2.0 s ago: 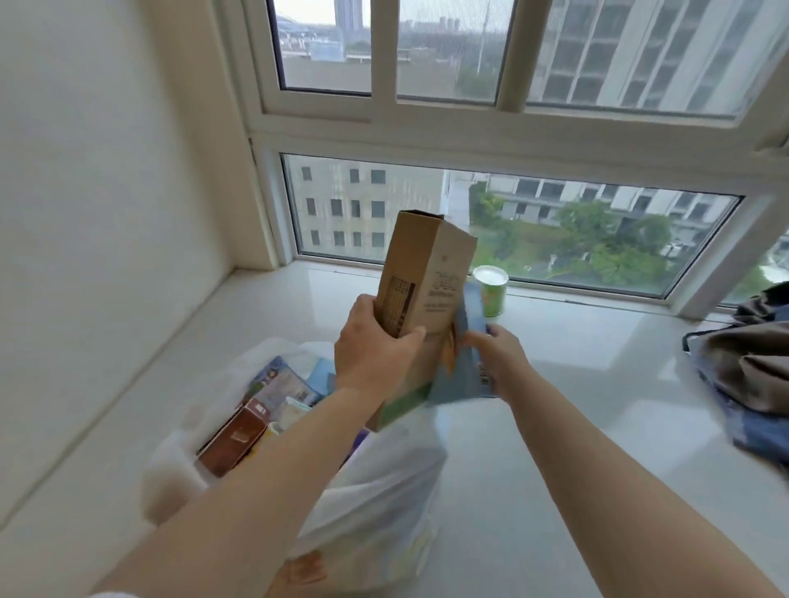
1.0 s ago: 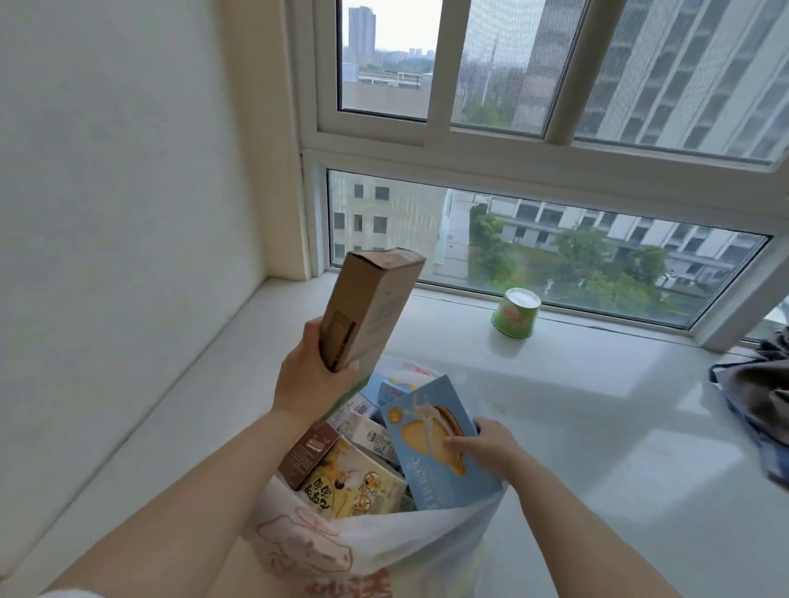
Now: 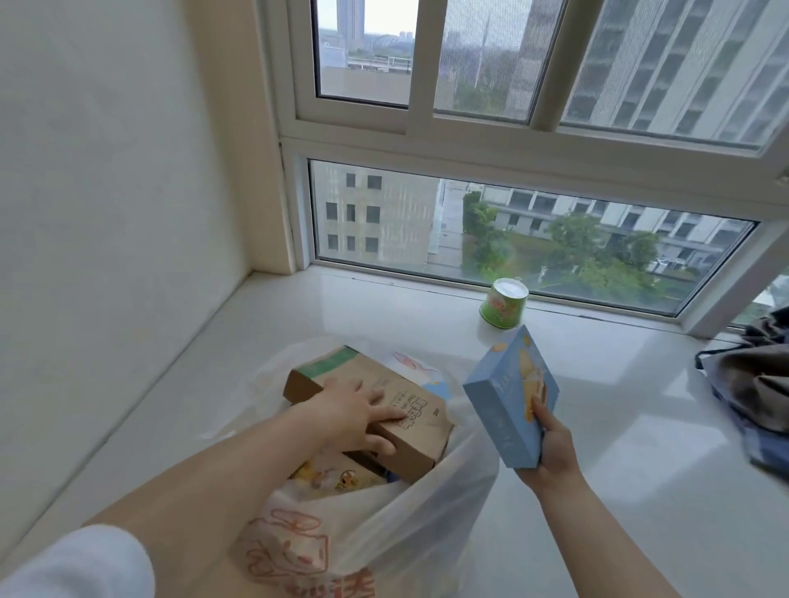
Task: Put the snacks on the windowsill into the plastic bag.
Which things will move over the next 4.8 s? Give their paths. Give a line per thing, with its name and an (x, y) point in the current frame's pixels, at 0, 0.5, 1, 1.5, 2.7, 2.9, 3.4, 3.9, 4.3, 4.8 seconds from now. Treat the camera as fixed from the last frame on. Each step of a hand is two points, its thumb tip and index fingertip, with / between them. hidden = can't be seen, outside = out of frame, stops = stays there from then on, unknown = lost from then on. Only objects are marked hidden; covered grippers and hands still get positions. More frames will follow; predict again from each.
brown cardboard box with green stripe: (372, 409) (381, 396) (370, 390) stops
light blue snack box: (512, 397) (510, 398) (535, 417) (499, 371) (240, 331) (207, 363) (245, 374) stops
white plastic bag with red print: (357, 518) (357, 518) (363, 520) (383, 517) (301, 467) (312, 467) (349, 485) (340, 448) (352, 462) (371, 455)
left hand: (393, 446)/(406, 406) (407, 455)/(424, 410) (487, 469)/(467, 470) (369, 389)/(360, 374) (277, 295)/(291, 296) (271, 283)/(272, 292) (335, 278)/(353, 272) (248, 244)/(249, 243) (288, 264)/(287, 244) (377, 282)/(358, 253)
right hand: (531, 391)/(516, 388) (528, 394)/(507, 391) (541, 397)/(520, 395) (496, 352)/(493, 353) (281, 369)/(304, 329) (314, 358)/(312, 351) (502, 410)/(502, 414) (487, 324)/(489, 331) (456, 391)/(458, 377) (479, 314)/(484, 310)

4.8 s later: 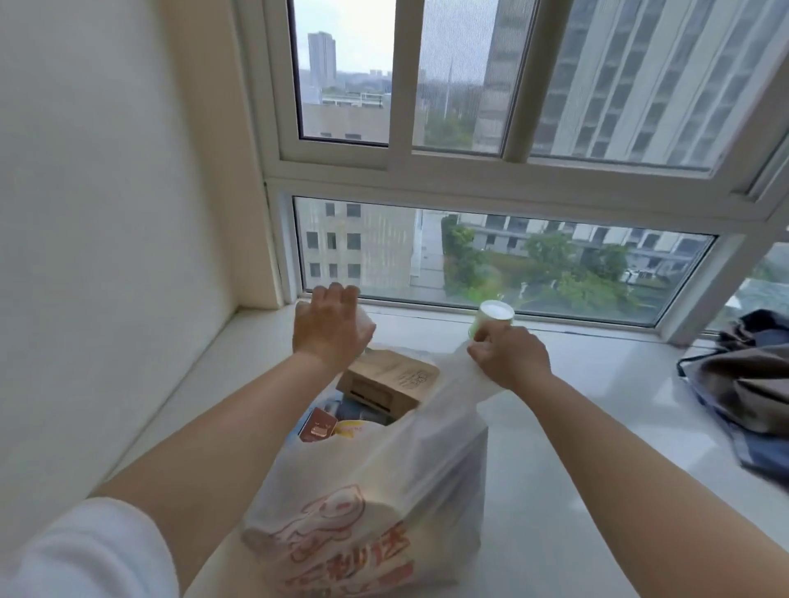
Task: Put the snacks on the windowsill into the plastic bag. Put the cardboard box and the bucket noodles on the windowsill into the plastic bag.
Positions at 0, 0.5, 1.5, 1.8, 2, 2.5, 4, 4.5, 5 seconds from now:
green instant noodle cup: (492, 317) (492, 317) (491, 320) (491, 321) (493, 321) (501, 328) (500, 303) (403, 328) (334, 359)
white plastic bag with red print: (376, 493) (441, 452) (441, 452) (441, 452) (441, 452) (441, 452) (441, 452) (368, 497) (338, 499)
left hand: (372, 317)/(352, 289) (481, 301)/(473, 294) (464, 370)/(448, 346) (464, 367)/(449, 342) (464, 353)/(448, 345) (501, 335)/(478, 318) (403, 341)/(399, 334) (294, 365)/(290, 367) (292, 306)/(305, 277)
right hand: (473, 341)/(478, 337) (527, 320)/(527, 326) (491, 319)/(495, 311) (491, 320)/(493, 320) (493, 332)/(496, 331) (506, 329)/(515, 331) (495, 315)/(501, 312) (413, 332)/(433, 323) (336, 399)/(370, 331)

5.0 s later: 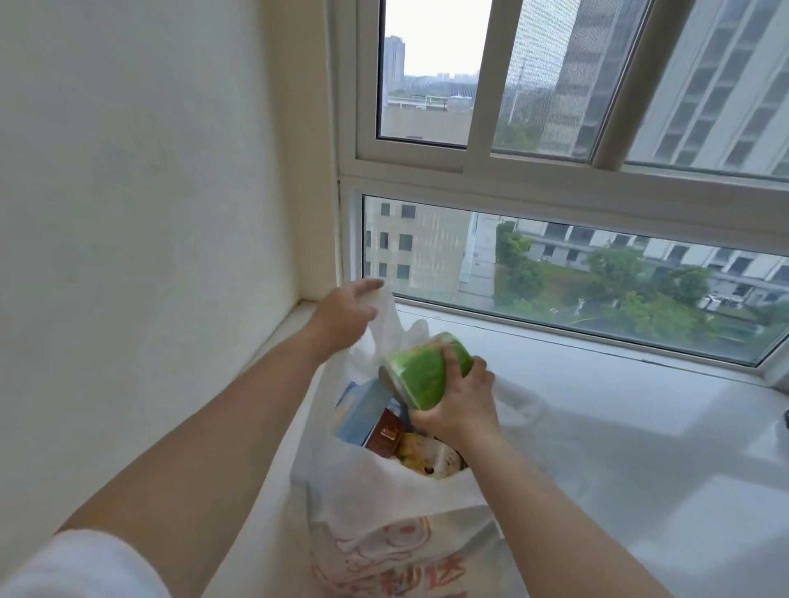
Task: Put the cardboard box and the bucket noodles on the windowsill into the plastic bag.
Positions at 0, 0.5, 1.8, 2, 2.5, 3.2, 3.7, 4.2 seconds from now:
green instant noodle cup: (427, 371) (399, 361) (462, 450) stops
white plastic bag with red print: (401, 512) (389, 492) (424, 531) (420, 539) (424, 528) (451, 492) (444, 510) (440, 512)
left hand: (370, 306)/(383, 278) (393, 318)/(405, 285) (390, 349)/(383, 314) (400, 362)/(396, 383) (327, 305)/(339, 321) (371, 278)/(380, 282) (409, 308)/(387, 334) (380, 278)/(382, 291)
right hand: (404, 407)/(442, 339) (378, 433)/(399, 357) (490, 441)/(514, 449) (497, 468)/(505, 467) (556, 326)/(555, 332) (639, 316)/(641, 326) (584, 332)/(580, 345) (591, 347)/(585, 357)

